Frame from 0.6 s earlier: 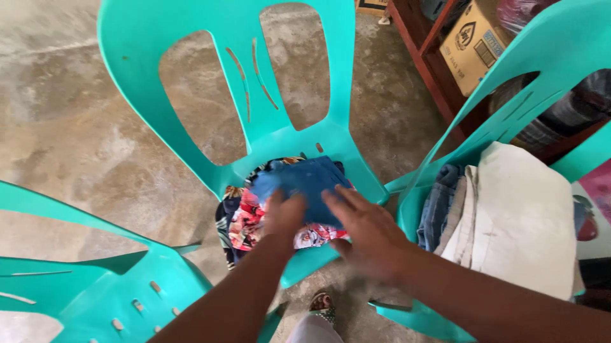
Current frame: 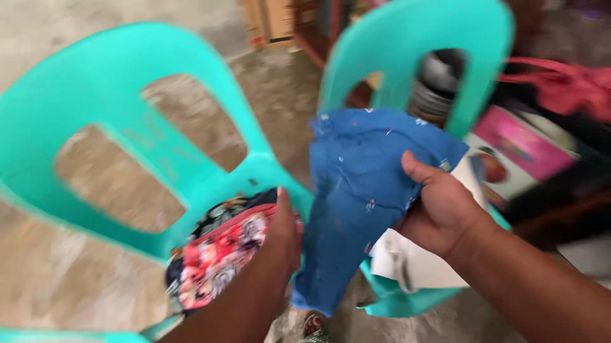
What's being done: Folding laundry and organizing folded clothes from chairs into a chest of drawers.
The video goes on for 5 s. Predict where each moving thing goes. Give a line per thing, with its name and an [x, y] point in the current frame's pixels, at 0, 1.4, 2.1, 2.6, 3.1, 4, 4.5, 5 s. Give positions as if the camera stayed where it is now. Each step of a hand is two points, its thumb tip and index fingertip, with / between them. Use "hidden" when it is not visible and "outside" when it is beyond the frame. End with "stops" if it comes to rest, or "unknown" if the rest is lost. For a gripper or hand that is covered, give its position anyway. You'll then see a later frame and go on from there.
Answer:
blue patterned shorts: [368, 181] outside outside outside outside stops
left hand: [285, 190]/[330, 206] outside outside outside outside outside outside/[430, 328] [331, 273]/[309, 251]
right hand: [406, 146]/[374, 156] outside outside outside outside outside outside [364, 296]/[316, 262]

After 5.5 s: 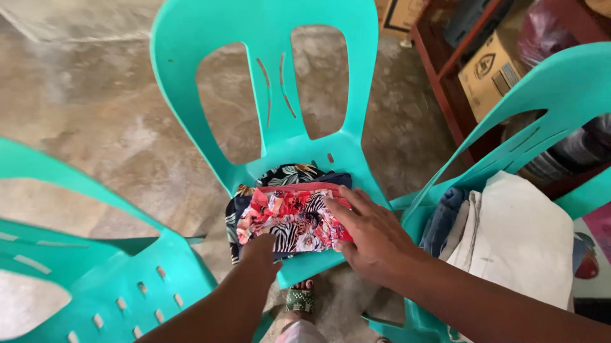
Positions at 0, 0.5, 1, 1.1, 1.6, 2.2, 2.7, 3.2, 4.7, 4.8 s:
red floral and zebra print garment: [291, 219] [297, 212] [367, 178] [385, 179] [553, 245] outside outside outside outside outside
left hand: [280, 239]/[283, 233] [271, 222]/[267, 229] [354, 151]/[353, 161] [337, 149]/[345, 160] [524, 184]/outside outside outside outside outside outside
right hand: [343, 246]/[326, 197] [328, 225]/[316, 184] [369, 179]/[368, 178] [400, 172]/[390, 164] [534, 299]/[570, 255] unknown

